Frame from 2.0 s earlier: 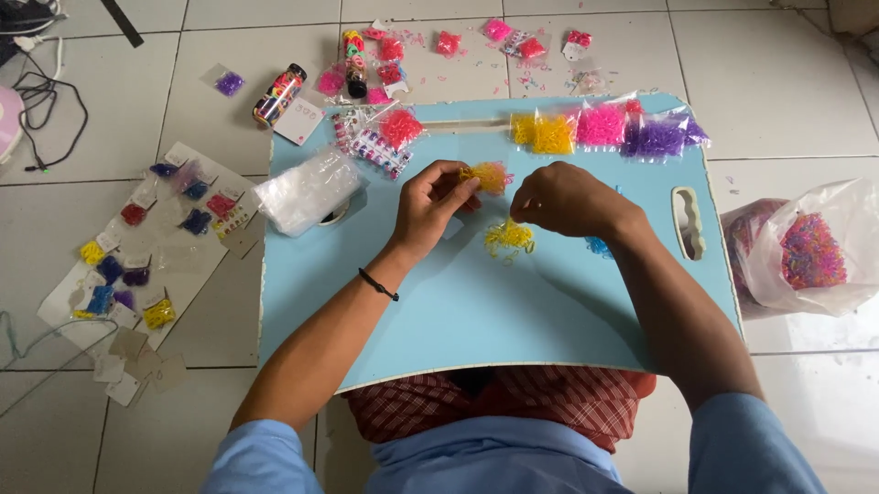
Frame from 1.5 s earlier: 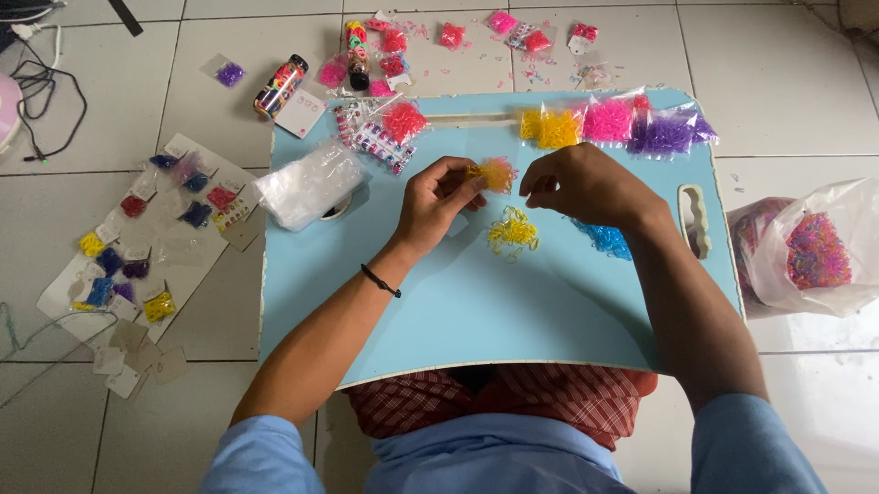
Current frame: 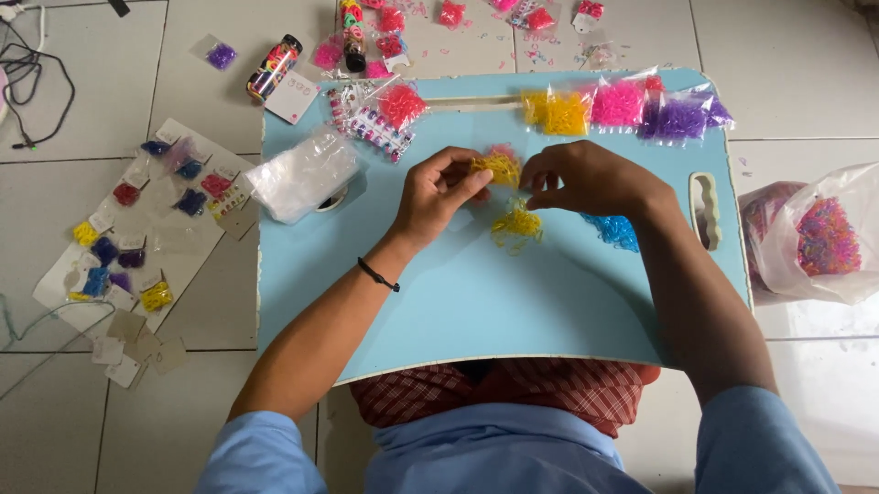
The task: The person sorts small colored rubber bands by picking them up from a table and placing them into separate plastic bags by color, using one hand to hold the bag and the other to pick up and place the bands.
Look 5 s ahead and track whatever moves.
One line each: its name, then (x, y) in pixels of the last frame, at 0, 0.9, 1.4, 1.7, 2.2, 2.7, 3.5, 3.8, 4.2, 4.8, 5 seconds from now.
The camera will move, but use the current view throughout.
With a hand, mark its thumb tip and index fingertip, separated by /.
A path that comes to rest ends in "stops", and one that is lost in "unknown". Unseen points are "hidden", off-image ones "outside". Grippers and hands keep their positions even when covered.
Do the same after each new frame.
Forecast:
small clear bag of yellow rubber bands: (497, 169) (494, 165) (494, 167) (493, 167) (495, 168) (503, 179) (502, 179) (496, 171) (495, 171) (508, 190) (509, 190)
left hand: (484, 176)/(483, 165) (482, 172)/(479, 162) (483, 172)/(481, 162) (483, 172)/(481, 162) (483, 174)/(480, 165) (490, 190)/(491, 173) (493, 187)/(491, 171) (485, 177)/(484, 168) (484, 178)/(483, 168) (497, 200)/(494, 184) (497, 201)/(496, 186)
right hand: (532, 204)/(523, 189) (532, 208)/(522, 194) (526, 217)/(517, 201) (525, 217)/(522, 203) (525, 208)/(519, 195) (554, 118)/(556, 111) (558, 146)/(549, 138) (524, 208)/(519, 196) (530, 192)/(524, 184) (548, 122)/(552, 115) (559, 114)/(555, 114)

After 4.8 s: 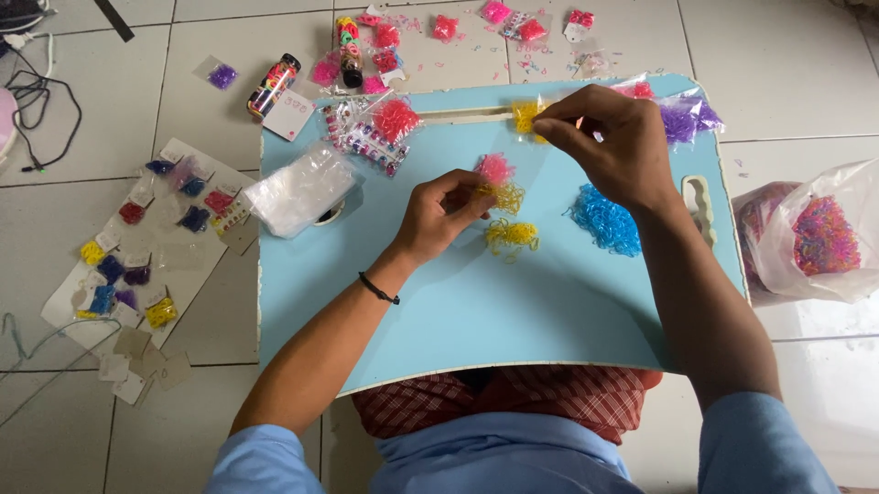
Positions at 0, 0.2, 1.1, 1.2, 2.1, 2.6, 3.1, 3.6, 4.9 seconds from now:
small clear bag of yellow rubber bands: (503, 196) (504, 197) (503, 203) (504, 201) (485, 166) (480, 160) (478, 161) (481, 163) (485, 168)
left hand: (492, 207)/(489, 191) (492, 208)/(491, 193) (494, 211)/(492, 195) (493, 210)/(492, 196) (478, 175)/(469, 151) (468, 169)/(458, 143) (466, 169)/(456, 139) (468, 170)/(458, 142) (472, 175)/(464, 148)
right hand: (539, 130)/(543, 122) (548, 122)/(545, 121) (508, 182)/(504, 189) (515, 169)/(503, 177) (525, 189)/(512, 184) (522, 201)/(507, 189) (510, 230)/(499, 215) (529, 209)/(523, 195) (532, 210)/(525, 201)

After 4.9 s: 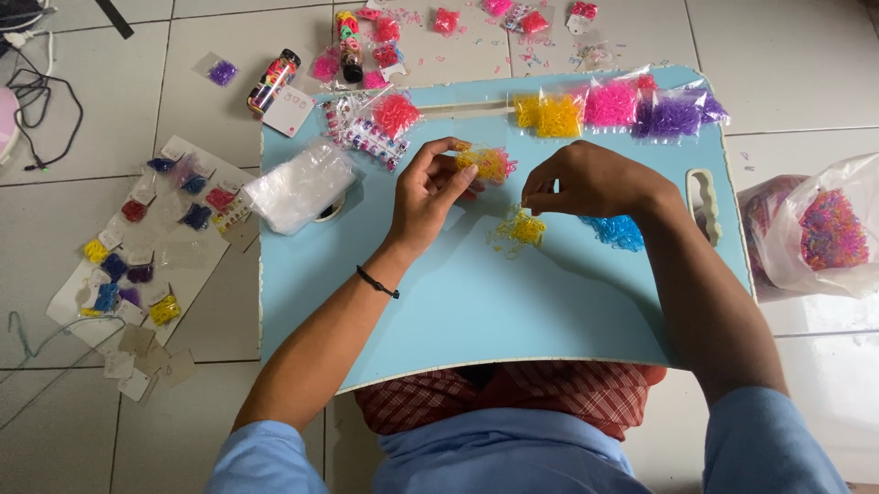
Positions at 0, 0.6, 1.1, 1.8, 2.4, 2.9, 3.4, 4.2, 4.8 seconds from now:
small clear bag of yellow rubber bands: (485, 165) (484, 166) (491, 174) (494, 176) (485, 163) (497, 181) (506, 194) (510, 206) (505, 206)
left hand: (472, 172)/(463, 145) (473, 173)/(464, 147) (484, 191)/(480, 161) (487, 188)/(481, 160) (473, 170)/(466, 145) (489, 195)/(486, 164) (497, 207)/(497, 175) (501, 212)/(501, 183) (502, 219)/(499, 192)
right hand: (532, 207)/(525, 199) (533, 208)/(522, 196) (551, 135)/(550, 122) (549, 161)/(543, 158) (527, 213)/(521, 202) (549, 131)/(548, 120) (536, 149)/(537, 157) (517, 182)/(529, 201) (513, 189)/(520, 196)

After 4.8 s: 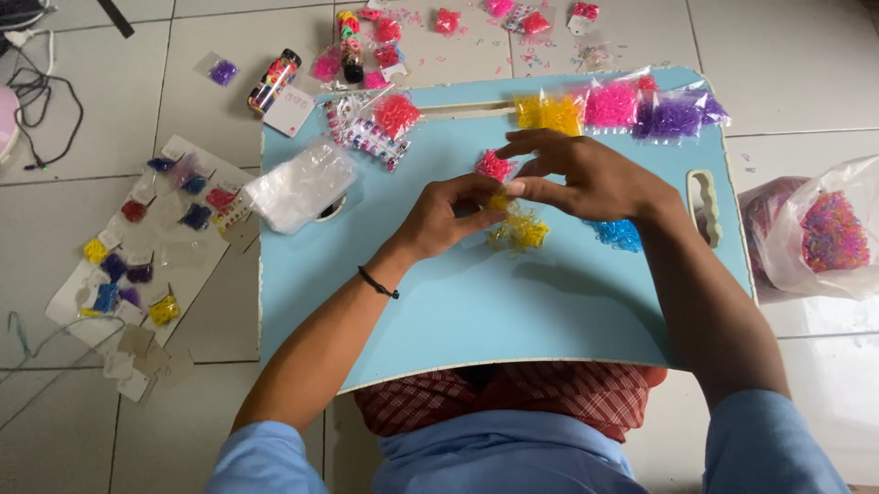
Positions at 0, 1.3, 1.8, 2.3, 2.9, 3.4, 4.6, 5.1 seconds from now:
small clear bag of yellow rubber bands: (505, 207) (507, 196) (476, 157) (476, 160) (481, 161) (479, 160) (484, 160) (502, 191)
left hand: (502, 220)/(499, 193) (495, 208)/(495, 187) (470, 166)/(462, 149) (472, 167)/(465, 148) (471, 166)/(466, 150) (473, 166)/(468, 150) (474, 165)/(468, 149) (492, 202)/(490, 184)
right hand: (513, 190)/(520, 197) (558, 124)/(553, 112) (540, 203)/(510, 197) (525, 213)/(499, 211) (526, 234)/(509, 241) (527, 223)/(500, 210) (530, 217)/(525, 204) (553, 141)/(552, 128)

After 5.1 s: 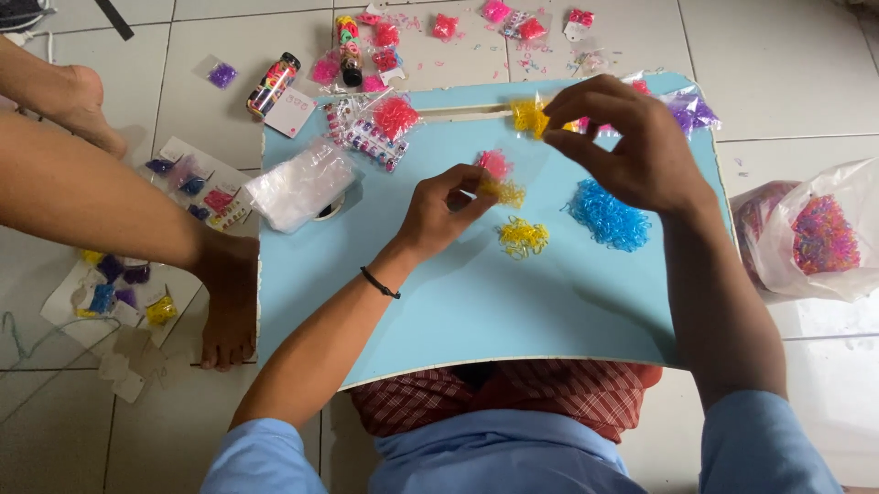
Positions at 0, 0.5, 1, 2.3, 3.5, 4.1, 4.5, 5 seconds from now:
small clear bag of yellow rubber bands: (503, 192) (510, 210) (511, 206) (499, 201) (497, 262) (497, 228) (496, 199) (492, 196)
left hand: (492, 203)/(491, 185) (500, 222)/(500, 198) (499, 217)/(501, 196) (499, 214)/(497, 193) (491, 273)/(488, 257) (493, 234)/(489, 221) (493, 204)/(489, 192) (485, 200)/(482, 191)
right hand: (553, 142)/(552, 130) (520, 202)/(525, 206) (528, 182)/(526, 159) (518, 221)/(515, 206) (532, 259)/(522, 247) (584, 178)/(577, 179) (546, 157)/(556, 160) (510, 203)/(516, 188)

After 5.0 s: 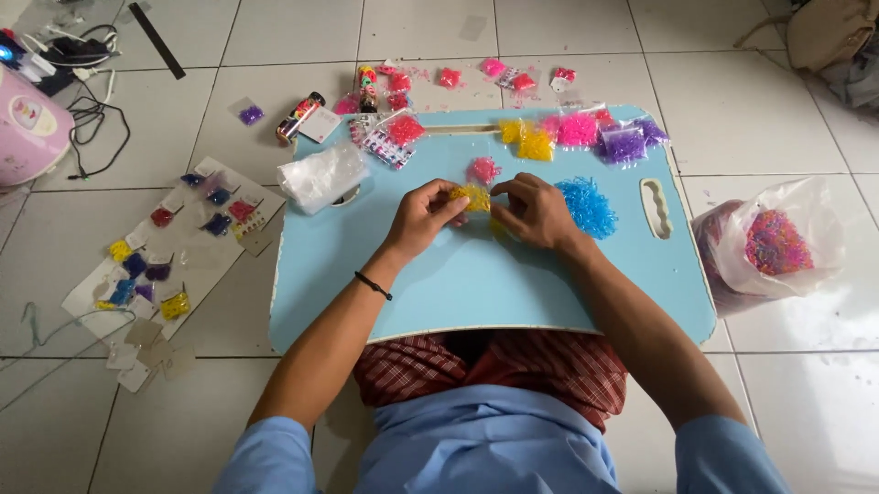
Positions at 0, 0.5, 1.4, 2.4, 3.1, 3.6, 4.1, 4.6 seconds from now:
right hand: (489, 206)/(495, 196) (492, 211)/(499, 192) (494, 214)/(499, 202) (501, 190)/(513, 195) stops

